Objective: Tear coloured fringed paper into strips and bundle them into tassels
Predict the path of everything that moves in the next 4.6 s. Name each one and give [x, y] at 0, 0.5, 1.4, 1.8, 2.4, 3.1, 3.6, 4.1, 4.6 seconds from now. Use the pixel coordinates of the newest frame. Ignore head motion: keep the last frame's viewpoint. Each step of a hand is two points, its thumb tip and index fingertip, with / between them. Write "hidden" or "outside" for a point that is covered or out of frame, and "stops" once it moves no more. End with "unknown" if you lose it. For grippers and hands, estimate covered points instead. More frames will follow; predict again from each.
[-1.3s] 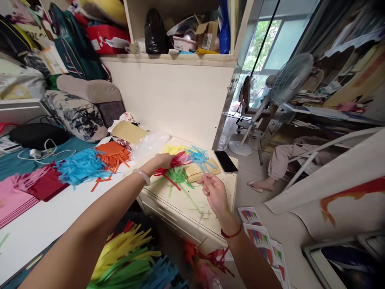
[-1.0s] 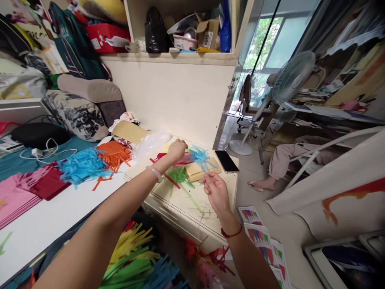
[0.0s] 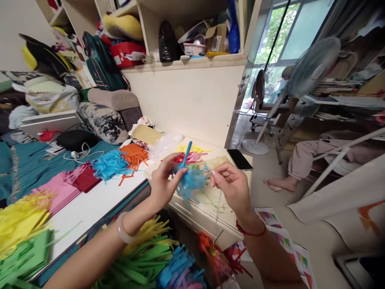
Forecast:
blue paper tassel: [191, 177] [171, 204] [160, 199] [165, 200] [161, 198] [188, 216] [190, 241] stops
red paper tassel: [183, 159] [183, 159] [183, 159] [183, 159] [183, 159] [183, 159] [183, 159] [175, 166] [175, 165]
thin white string: [218, 204] [183, 214] [172, 210] [186, 234] [199, 228] [227, 188] [215, 195] [204, 202] [198, 204]
left hand: [185, 169]/[183, 159] [169, 196]/[169, 198] [165, 198]/[169, 196] [167, 198]/[171, 196] [172, 210]/[178, 208] [196, 237]/[197, 237] [189, 159]/[187, 158] [180, 159]/[178, 156] [181, 158]/[181, 158]
right hand: [212, 171]/[214, 175] [174, 192]/[179, 200] [171, 197]/[174, 209] [176, 189]/[183, 183] [183, 192]/[184, 187] [276, 116]/[267, 125] [216, 155]/[215, 156] [200, 164]/[200, 166] [187, 158]/[191, 162]

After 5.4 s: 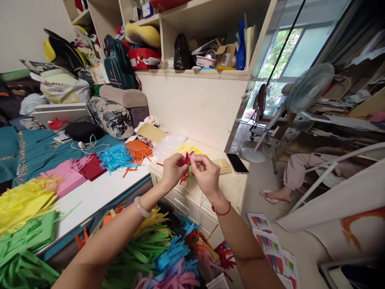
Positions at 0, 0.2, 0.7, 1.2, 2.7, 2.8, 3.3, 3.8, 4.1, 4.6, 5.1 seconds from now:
red paper tassel: [186, 165] [187, 165] [188, 166] [185, 162] [188, 226] stops
pink paper tassel: [196, 156] [196, 156] [196, 156] [196, 156] [196, 156] [201, 150] [194, 159] [193, 171] [195, 160] [200, 162] [201, 164]
thin white string: [201, 201] [201, 201] [201, 202] [200, 202] [204, 195] [205, 195] [203, 196] [202, 195] [206, 191] [205, 195] [206, 196]
left hand: [187, 163]/[185, 165] [188, 163]/[186, 165] [188, 163]/[186, 166] [189, 159]/[188, 163] [198, 154]/[196, 155] [196, 153]/[195, 154] [193, 152]/[193, 154] [194, 164]/[192, 162] [189, 153]/[190, 153] [195, 163]/[195, 164] [195, 165]/[195, 165]
right hand: [192, 160]/[191, 164] [193, 160]/[191, 165] [192, 160]/[191, 164] [192, 159]/[190, 158] [202, 156]/[196, 156] [203, 155]/[198, 154] [201, 154]/[201, 156] [197, 159]/[198, 161] [206, 154]/[207, 156] [200, 159]/[200, 162] [200, 160]/[199, 163]

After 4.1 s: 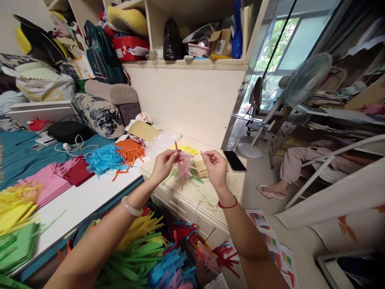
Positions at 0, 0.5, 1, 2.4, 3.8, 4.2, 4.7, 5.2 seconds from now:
pink paper tassel: [183, 166] [189, 169] [190, 170] hidden [188, 232] stops
green paper tassel: [191, 174] [191, 174] [191, 174] [191, 174] [187, 183] [188, 182] [185, 183] [184, 183]
thin white string: [202, 196] [201, 201] [201, 202] [211, 194] [198, 198] stops
left hand: [182, 154]/[183, 153] [189, 164]/[190, 165] [189, 166]/[189, 166] unknown
right hand: [201, 154]/[201, 156] [194, 160]/[194, 163] [194, 160]/[193, 164] [225, 150]/[223, 154] [190, 163]/[191, 165] stops

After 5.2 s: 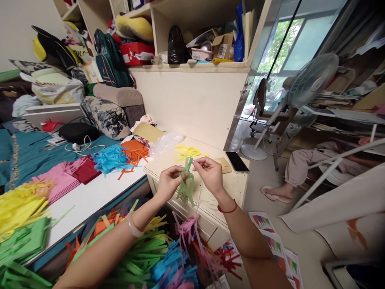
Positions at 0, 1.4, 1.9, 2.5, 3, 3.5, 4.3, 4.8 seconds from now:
green paper tassel: [186, 182] [182, 210] [183, 225] [183, 225] [183, 225] [183, 225] [186, 220] hidden
yellow paper tassel: [188, 152] [188, 152] [187, 150] [179, 190] [176, 189] [171, 190] [170, 168] [170, 168]
thin white string: [200, 197] [220, 192] [218, 187] [192, 208] [190, 208] [187, 209] [198, 195] [186, 193]
left hand: [192, 175]/[186, 172] [201, 177]/[198, 178] [200, 151]/[198, 151] [179, 176]/[180, 173] [179, 178]/[179, 176] [175, 180]/[177, 178] [194, 214]/[197, 212] unknown
right hand: [193, 162]/[193, 164] [241, 150]/[233, 155] [232, 148]/[229, 147] [184, 173]/[185, 164] [181, 173]/[181, 162] [176, 175]/[176, 175] [207, 155]/[207, 150] [202, 153]/[198, 151]

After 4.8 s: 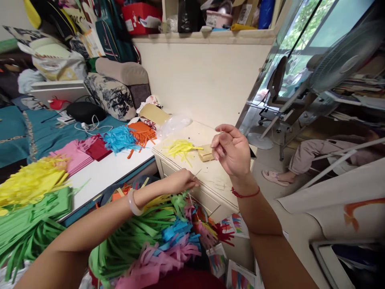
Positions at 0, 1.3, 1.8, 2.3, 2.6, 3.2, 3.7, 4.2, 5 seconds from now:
green paper tassel: hidden [185, 135] [192, 139] [180, 135] stops
yellow paper tassel: [182, 149] [189, 154] [190, 156] [189, 164] [189, 161] [191, 170] [192, 172] [191, 173] [189, 206]
thin white string: [200, 170] [210, 174] [207, 169] [202, 179] [200, 180] [201, 189] [200, 190] [199, 189] [216, 170]
right hand: [220, 131]/[213, 131] [211, 149]/[210, 153] [207, 135]/[207, 136] [195, 143]/[196, 144] [191, 147]/[192, 146] [194, 154]/[190, 153] [194, 154]/[191, 154] [192, 157]/[190, 157] [231, 140]/[230, 147]

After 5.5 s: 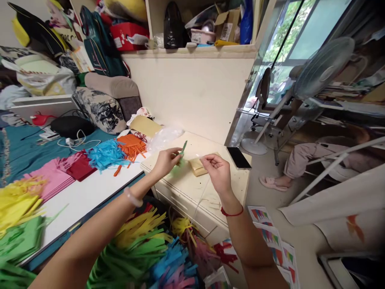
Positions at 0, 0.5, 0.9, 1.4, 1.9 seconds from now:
thin white string: [203, 194] [188, 210] [186, 218] stops
left hand: [182, 156]/[182, 153] [172, 177]/[174, 178] [166, 190]/[175, 193] [167, 192]/[175, 195] [167, 193]/[175, 197]
right hand: [200, 159]/[201, 161] [181, 171]/[183, 174] [176, 179]/[178, 182] [178, 178]/[181, 181] [174, 179]/[178, 183]

